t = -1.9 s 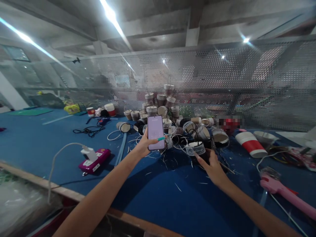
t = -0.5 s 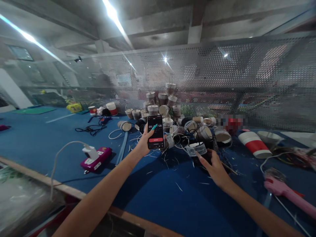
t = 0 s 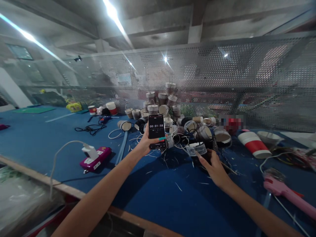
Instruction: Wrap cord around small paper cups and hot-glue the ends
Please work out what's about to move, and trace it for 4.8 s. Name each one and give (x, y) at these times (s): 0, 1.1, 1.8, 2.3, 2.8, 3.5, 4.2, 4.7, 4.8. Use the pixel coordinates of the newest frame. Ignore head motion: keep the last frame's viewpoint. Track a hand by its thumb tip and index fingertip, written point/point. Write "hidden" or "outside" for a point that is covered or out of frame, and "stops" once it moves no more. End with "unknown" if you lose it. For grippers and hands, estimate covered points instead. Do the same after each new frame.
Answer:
black smartphone: (157, 132) (157, 132) (157, 133) (136, 142) (143, 147) stops
black wrapped cup with lace trim: (197, 153) (198, 152) (198, 152) (197, 153) (200, 151) (192, 149) (195, 148) (203, 145) (205, 145)
left hand: (162, 139)/(150, 119) (163, 141)/(151, 120) (161, 135)/(152, 120) (128, 132)/(138, 131) (144, 133)/(140, 133) (196, 159)/(187, 136) (190, 156)/(178, 127) (183, 142)/(184, 142) (184, 143)/(187, 142)
right hand: (200, 156)/(202, 150) (200, 156)/(202, 150) (199, 156)/(202, 150) (196, 159)/(203, 149) (205, 156)/(206, 148) (201, 166)/(202, 143) (204, 155)/(199, 147) (215, 147)/(207, 142) (217, 147)/(208, 142)

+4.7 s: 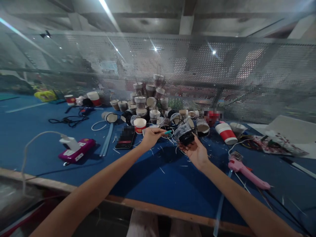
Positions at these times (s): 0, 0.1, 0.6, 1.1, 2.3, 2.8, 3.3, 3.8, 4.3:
left hand: (166, 132)/(167, 132) (167, 133)/(170, 132) (165, 130)/(164, 132) (171, 138)/(165, 140) (169, 138)/(163, 138) (170, 142)/(166, 141) (171, 137)/(173, 139) (169, 136)/(171, 141) (168, 137)/(173, 135)

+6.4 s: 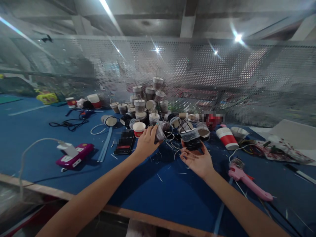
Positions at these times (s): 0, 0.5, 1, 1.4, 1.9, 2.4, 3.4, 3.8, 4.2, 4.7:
black wrapped cup with lace trim: (191, 140) (188, 140) (187, 139) (190, 137) (187, 135) (184, 132) (180, 124) (177, 136) (178, 143) (186, 139)
left hand: (161, 140)/(157, 125) (162, 135)/(149, 121) (162, 140)/(155, 123) (156, 140)/(152, 121) (152, 131)/(162, 114) (184, 137)/(176, 108) (179, 132)/(176, 106) (174, 117)/(177, 113) (175, 121)/(178, 116) (164, 111)/(162, 103)
right hand: (198, 143)/(187, 139) (197, 143)/(189, 142) (198, 144)/(192, 142) (198, 141)/(190, 141) (193, 142)/(192, 139) (190, 142)/(190, 137) (180, 138)/(178, 118) (181, 147)/(173, 128) (186, 151)/(174, 139) (195, 148)/(185, 139)

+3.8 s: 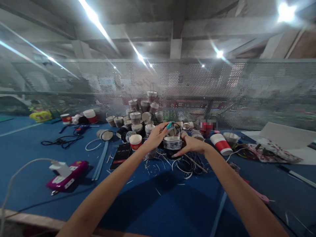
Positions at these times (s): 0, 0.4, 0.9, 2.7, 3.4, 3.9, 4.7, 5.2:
black wrapped cup with lace trim: (173, 145) (174, 153) (182, 148) (183, 139) stops
short red and white paper cup: (135, 142) (135, 142) (135, 142) (138, 127) (169, 170) (174, 162) (162, 151) (165, 150)
blue-handled scissors: (194, 163) (194, 163) (194, 163) (194, 160) (211, 155) (192, 162) (206, 148) (197, 144)
left hand: (169, 128)/(172, 124) (170, 131)/(172, 127) (159, 122)/(157, 115) (139, 124)/(136, 114) (177, 168)/(175, 158) (180, 169)/(176, 145) (166, 149)/(164, 141) (168, 150)/(164, 142)
right hand: (177, 156)/(169, 139) (182, 161)/(171, 149) (191, 157)/(181, 148) (193, 161)/(195, 156) (213, 152)/(212, 155) (190, 163)/(196, 159) (207, 148)/(202, 148) (193, 148)/(195, 144)

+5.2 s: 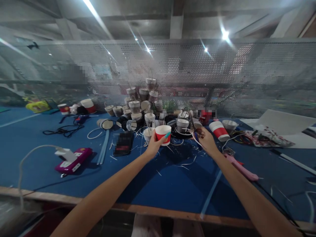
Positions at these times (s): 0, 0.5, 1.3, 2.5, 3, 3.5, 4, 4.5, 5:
short red and white paper cup: (163, 135) (165, 137) (169, 142) (167, 142) stops
blue-handled scissors: (195, 130) (188, 137) (185, 142) stops
left hand: (167, 136)/(163, 129) (172, 143)/(165, 131) (175, 150)/(169, 136) (172, 153)/(170, 139) (172, 152)/(170, 139) (171, 153)/(169, 139) (172, 153)/(170, 137) (171, 151)/(168, 136) (171, 151)/(169, 136)
right hand: (191, 134)/(194, 131) (188, 142)/(189, 135) (184, 146)/(187, 139) (180, 147)/(185, 139) (182, 146)/(186, 136) (180, 147)/(186, 140) (183, 144)/(187, 139) (182, 147)/(188, 138) (181, 145)/(187, 141)

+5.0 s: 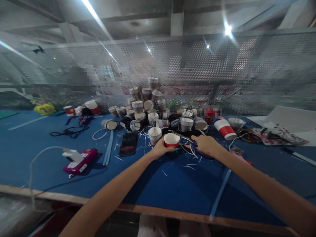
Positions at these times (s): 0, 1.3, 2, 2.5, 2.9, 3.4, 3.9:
right hand: (187, 144)/(192, 140) (189, 144)/(195, 140) (186, 144)/(192, 138) (190, 143)/(193, 137) (189, 145)/(194, 137) (188, 144)/(194, 139) (191, 141)/(196, 133)

